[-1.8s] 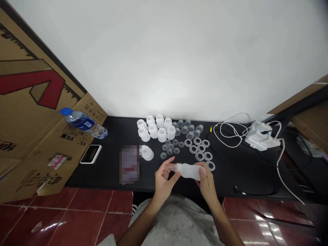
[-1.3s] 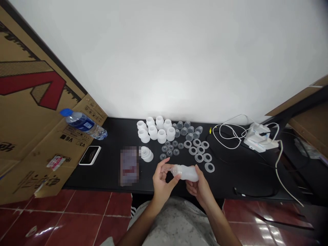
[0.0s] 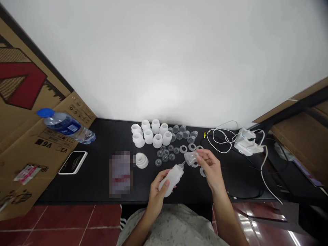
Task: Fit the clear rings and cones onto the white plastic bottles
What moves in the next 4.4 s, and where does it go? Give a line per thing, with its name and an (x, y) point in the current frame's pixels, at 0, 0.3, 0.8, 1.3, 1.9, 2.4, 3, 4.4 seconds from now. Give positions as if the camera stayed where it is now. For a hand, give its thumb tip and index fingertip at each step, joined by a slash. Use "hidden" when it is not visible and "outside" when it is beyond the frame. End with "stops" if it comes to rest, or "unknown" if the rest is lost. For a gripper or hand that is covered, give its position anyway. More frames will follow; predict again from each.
white plastic bottle: (171, 180) (173, 180) (176, 181) (178, 180) (176, 182) (163, 152) (151, 151) (150, 153)
clear ring with cone tip: (179, 169) (183, 170) (185, 171) (188, 171) (185, 173) (171, 152) (152, 148) (150, 150)
clear dome cap: (191, 158) (189, 166) (191, 167) (194, 167) (189, 170) (175, 152) (152, 147) (149, 149)
clear plastic ring: (188, 155) (188, 155) (188, 155) (188, 155) (188, 155) (188, 155) (188, 155) (188, 165)
left hand: (169, 178)/(171, 172) (175, 177)/(176, 171) (184, 183)/(180, 173) (187, 184)/(182, 171) (183, 189)/(178, 174) (175, 181)/(178, 180) (175, 181)/(179, 182) (176, 159)/(179, 155)
right hand: (197, 155)/(197, 151) (193, 164)/(192, 159) (195, 165)/(193, 161) (192, 173)/(195, 162) (184, 178)/(184, 166) (169, 158)/(169, 144) (151, 152)/(151, 143) (191, 171)/(187, 167)

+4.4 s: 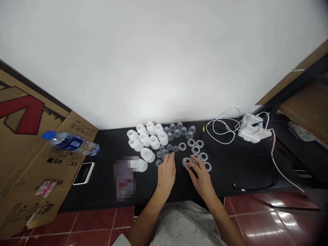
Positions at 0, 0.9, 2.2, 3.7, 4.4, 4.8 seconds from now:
clear plastic ring: (187, 162) (181, 171) (180, 167) (182, 169) stops
clear cone nipple: (170, 154) (174, 171) (180, 168) stops
left hand: (173, 158)/(176, 153) (180, 174)/(178, 169) (181, 172)/(178, 164) (183, 173)/(182, 167) (183, 174)/(179, 168) (181, 174)/(178, 166)
right hand: (189, 168)/(186, 165) (183, 176)/(181, 166) (187, 172)/(184, 172) (187, 170)/(186, 173) (186, 171)/(186, 174) (185, 174)/(185, 170)

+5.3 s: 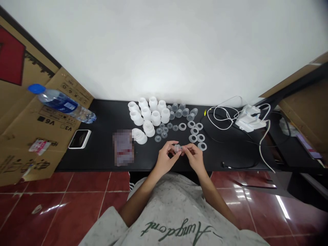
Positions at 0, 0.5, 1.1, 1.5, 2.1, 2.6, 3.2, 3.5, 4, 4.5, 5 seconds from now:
white plastic bottle: (165, 115) (165, 115) (165, 115) (165, 115) (183, 121) (184, 152) (185, 150) (183, 150) (184, 148) (184, 146) (181, 146)
clear plastic ring: (178, 148) (179, 151) (179, 156) (175, 156) (172, 154) (169, 146) (171, 146) (170, 146) (171, 144) stops
clear cone nipple: (177, 148) (178, 150) (178, 156) (176, 153) (170, 152) (166, 146) (168, 146) (166, 145) (168, 143) stops
left hand: (181, 151)/(178, 143) (184, 155)/(178, 144) (185, 158)/(183, 155) (179, 156)/(178, 152) (173, 154)/(172, 151) (170, 146)/(167, 144) (172, 144)/(167, 145) (171, 143)/(166, 145) (171, 145)/(168, 141) (170, 142)/(167, 140) (170, 142)/(167, 140)
right hand: (183, 147)/(183, 149) (185, 148)/(185, 150) (184, 150)/(182, 154) (174, 123)/(175, 117) (182, 120)/(184, 110) (180, 157)/(178, 145) (182, 153)/(185, 146) (182, 154)/(183, 146) (189, 145)/(185, 146) (183, 152)/(187, 140) (187, 144)/(182, 141)

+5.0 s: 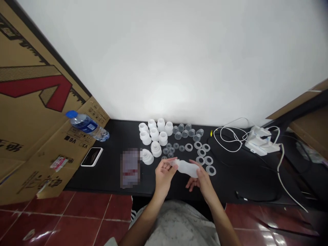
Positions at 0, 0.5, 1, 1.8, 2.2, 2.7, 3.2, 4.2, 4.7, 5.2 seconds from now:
white plastic bottle: (188, 169) (190, 170) (192, 176) (189, 178) (188, 178) (185, 178) (178, 167) (180, 166) (180, 166) (180, 169)
clear plastic ring: (176, 164) (178, 166) (180, 171) (178, 172) (178, 170) (177, 170) (179, 156) (188, 156) stops
clear cone nipple: (173, 163) (174, 165) (176, 170) (176, 169) (176, 168) (176, 169) (180, 153) (190, 153) stops
clear dome cap: (197, 137) (197, 137) (197, 137) (197, 137) (197, 137) (197, 137) (197, 137) (202, 136) (191, 151) (192, 153)
left hand: (176, 165)/(174, 162) (178, 167)/(174, 164) (180, 170)/(174, 168) (179, 174)/(177, 169) (179, 173)/(177, 167) (179, 173)/(179, 167) (183, 170)/(183, 164) (181, 167)/(179, 161) (182, 167)/(179, 160) (182, 171)/(179, 164)
right hand: (195, 168)/(189, 163) (192, 174)/(191, 169) (189, 175)/(191, 172) (184, 184)/(185, 177) (184, 184)/(186, 172) (181, 185)/(182, 175) (188, 177)/(181, 172) (205, 136)/(206, 134) (195, 150)/(191, 147) (193, 155)/(195, 155)

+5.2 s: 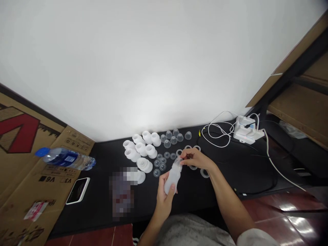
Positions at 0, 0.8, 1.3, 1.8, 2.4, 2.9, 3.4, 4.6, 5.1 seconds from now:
white plastic bottle: (172, 180) (192, 165) (149, 184) (147, 179) stops
clear plastic ring: (177, 166) (205, 168) (148, 183) (144, 179) stops
clear cone nipple: (179, 161) (208, 169) (147, 182) (143, 178) stops
clear dome cap: (179, 161) (210, 169) (148, 182) (143, 178) stops
clear plastic ring: (179, 152) (179, 152) (179, 152) (179, 152) (181, 161) (172, 186) (170, 173) (174, 172) (173, 172)
clear cone nipple: (173, 156) (173, 156) (173, 156) (173, 156) (173, 156) (173, 156) (179, 166) (176, 172) (175, 173)
left hand: (173, 182)/(171, 174) (184, 187)/(185, 185) (187, 185)/(186, 186) (185, 188)/(184, 186) (173, 179)/(175, 174) (177, 180)/(178, 189) (166, 173)/(167, 165) (170, 174)/(171, 169) (173, 174)/(172, 169)
right hand: (180, 163)/(183, 162) (187, 168)/(197, 156) (150, 190)/(147, 179) (151, 193)/(154, 175) (181, 163)/(179, 166) (177, 159)/(175, 157) (180, 160)/(182, 157) (176, 175)/(174, 170) (174, 178)/(172, 172)

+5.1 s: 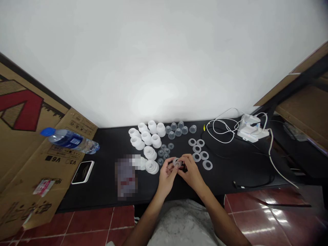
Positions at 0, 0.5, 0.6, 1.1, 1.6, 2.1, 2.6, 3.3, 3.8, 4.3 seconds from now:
white plastic bottle: (156, 141) (156, 141) (156, 141) (156, 141) (156, 141) (156, 141) (156, 141) (156, 141) (159, 138) (190, 161)
clear plastic ring: (177, 163) (178, 163) (179, 163) (177, 164) (178, 164) (179, 164) (180, 166) (182, 173) (181, 173) (175, 166)
clear cone nipple: (178, 163) (179, 164) (179, 163) (178, 164) (178, 164) (179, 164) (180, 166) (184, 171) (184, 169) (175, 163)
left hand: (178, 164)/(176, 160) (179, 166)/(178, 160) (178, 165)/(178, 160) (178, 165)/(177, 164) (179, 167)/(179, 165) (179, 168)/(179, 165) (179, 168)/(178, 164) (182, 174)/(179, 172) (181, 174)/(179, 171) (171, 166)/(174, 166)
right hand: (178, 168)/(177, 162) (181, 162)/(179, 161) (181, 162)/(180, 162) (180, 164)/(178, 165) (182, 165)/(181, 166) (182, 164)/(180, 164) (183, 167)/(179, 163) (168, 147)/(165, 143) (158, 142)/(161, 133) (189, 166)/(189, 154)

